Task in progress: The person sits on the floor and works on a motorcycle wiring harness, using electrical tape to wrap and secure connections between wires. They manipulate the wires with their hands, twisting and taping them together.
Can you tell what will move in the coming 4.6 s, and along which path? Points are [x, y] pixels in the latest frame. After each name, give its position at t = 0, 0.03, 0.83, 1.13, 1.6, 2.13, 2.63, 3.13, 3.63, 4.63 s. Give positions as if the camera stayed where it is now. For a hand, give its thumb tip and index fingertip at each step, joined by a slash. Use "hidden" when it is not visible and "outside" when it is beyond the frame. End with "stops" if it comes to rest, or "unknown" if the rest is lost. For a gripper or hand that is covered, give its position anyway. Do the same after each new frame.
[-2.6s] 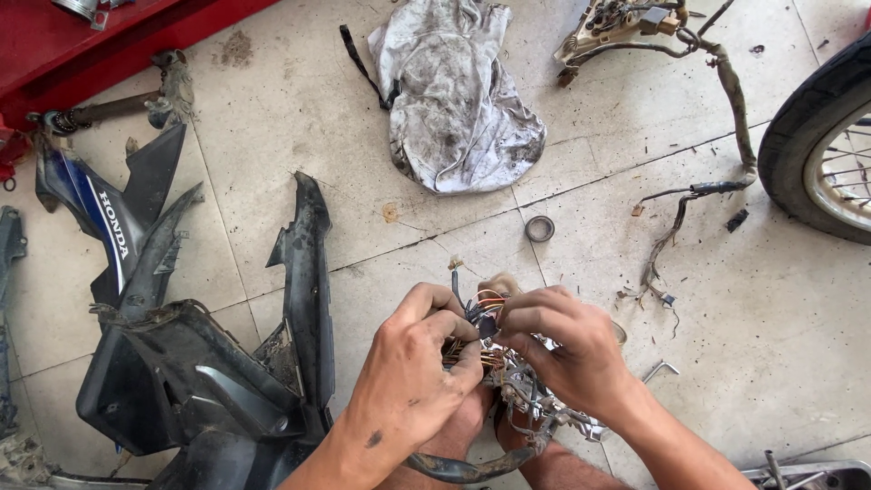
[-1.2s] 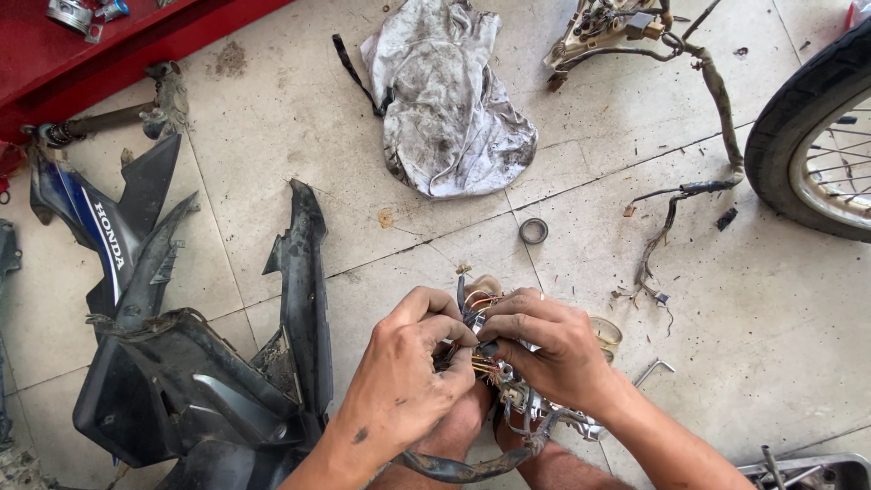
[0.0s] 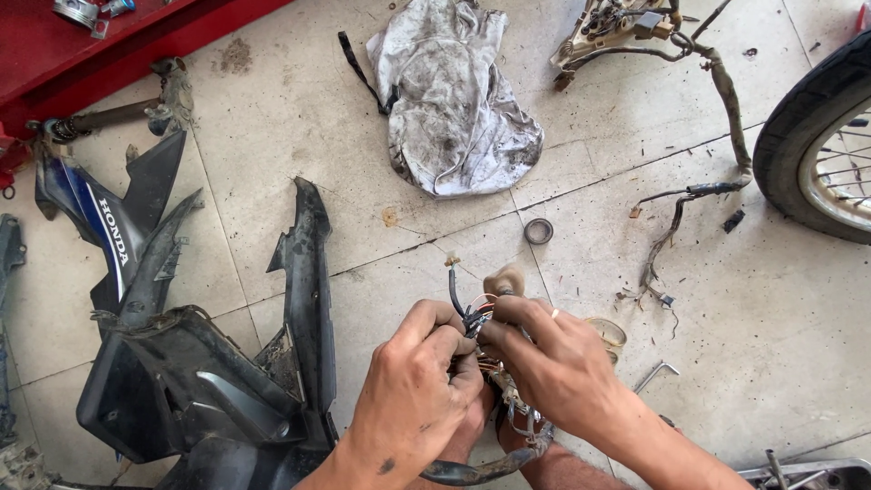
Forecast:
multicolored wiring harness with white instrument cluster: [487, 362] [487, 362] [490, 367] [490, 367] [486, 369] [482, 361] [487, 359] [486, 353] [485, 355] [507, 362]
left hand: [465, 358]/[465, 354] [465, 358]/[465, 356] [469, 359]/[471, 358] [465, 359]/[467, 356] [467, 363]/[469, 355] [458, 359]/[460, 313] [460, 357]/[467, 316] [456, 383]/[467, 306] [457, 378]/[472, 329] [474, 372]/[476, 386]
right hand: [494, 344]/[484, 326] [493, 346]/[486, 328] [491, 362]/[486, 346] [487, 357]/[476, 337] [481, 355]/[481, 342] [491, 358]/[481, 344] [508, 349]/[496, 340] [498, 388]/[494, 373] [512, 411]/[491, 365] [519, 396]/[527, 375]

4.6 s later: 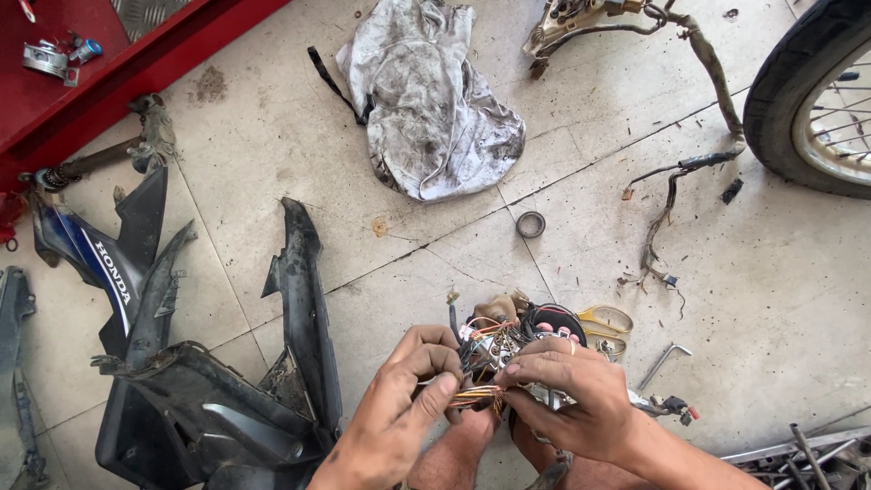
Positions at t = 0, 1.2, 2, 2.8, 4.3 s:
multicolored wiring harness with white instrument cluster: [487, 362] [522, 365] [517, 368] [522, 371] [513, 373]
left hand: [453, 376]/[460, 389] [443, 381]/[442, 385] [428, 376]/[433, 378] [438, 392]/[437, 398] [430, 410]/[430, 415]
right hand: [504, 395]/[507, 373] [572, 343]/[576, 329] [543, 353]/[536, 334] [583, 326]/[573, 327] [582, 380]/[582, 373]

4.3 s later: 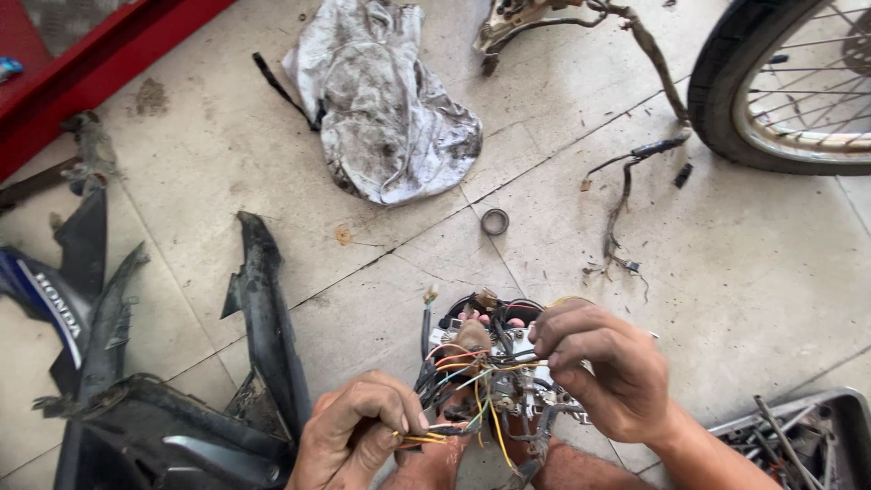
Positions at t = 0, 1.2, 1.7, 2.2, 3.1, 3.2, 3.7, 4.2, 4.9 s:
multicolored wiring harness with white instrument cluster: [483, 378] [462, 386] [459, 381] [465, 382] stops
left hand: [401, 426]/[401, 431] [403, 414]/[409, 413] [382, 415]/[390, 410] [390, 432]/[389, 435] [434, 467]/[414, 482] [440, 466]/[418, 482] [441, 462]/[423, 469] [448, 451]/[435, 448] [459, 473]/[456, 478]
right hand: [551, 379]/[550, 372] [564, 431]/[565, 417] [493, 463]/[472, 440] [514, 425]/[494, 415] [500, 440]/[492, 426] [500, 442]/[492, 423] [501, 398]/[495, 378] [497, 412]/[501, 397] [505, 434]/[507, 438]

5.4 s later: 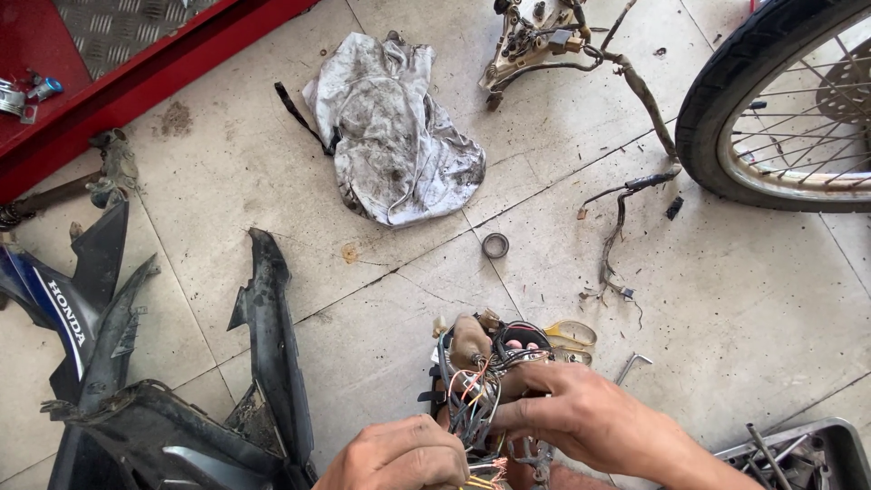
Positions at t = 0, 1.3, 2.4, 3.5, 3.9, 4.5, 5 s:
multicolored wiring harness with white instrument cluster: [479, 397] [502, 393] [511, 395] [521, 385] [525, 382] [508, 387] [525, 401]
left hand: [465, 481]/[452, 481] [468, 431]/[465, 430] [493, 448]/[489, 437] [477, 390]/[481, 394] [471, 388]/[476, 394] [480, 375]/[491, 366] [506, 373]/[515, 363]
right hand: [512, 427]/[489, 422] [536, 391]/[537, 380] [585, 371]/[597, 354] [551, 366]/[528, 364] [573, 347]/[546, 338] [533, 410]/[521, 402] [530, 397]/[522, 390]

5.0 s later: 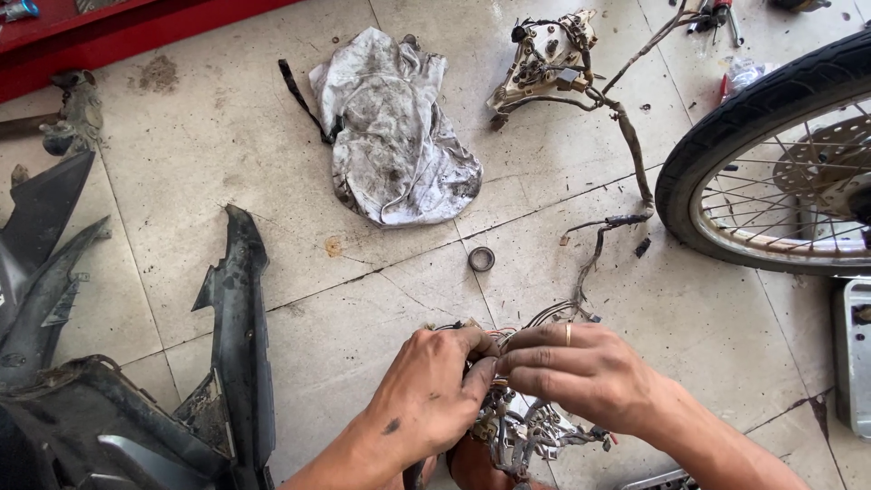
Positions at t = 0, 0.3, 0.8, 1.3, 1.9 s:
multicolored wiring harness with white instrument cluster: [506, 397] [509, 398] [511, 391] [522, 388] [533, 393]
left hand: [487, 372]/[492, 364] [492, 366]/[501, 368] [501, 347]/[505, 326] [519, 370]/[511, 333] [517, 386]/[515, 349]
right hand: [517, 391]/[509, 384] [524, 367]/[514, 356] [527, 359]/[520, 347] [535, 381]/[546, 381] [545, 388]/[541, 371]

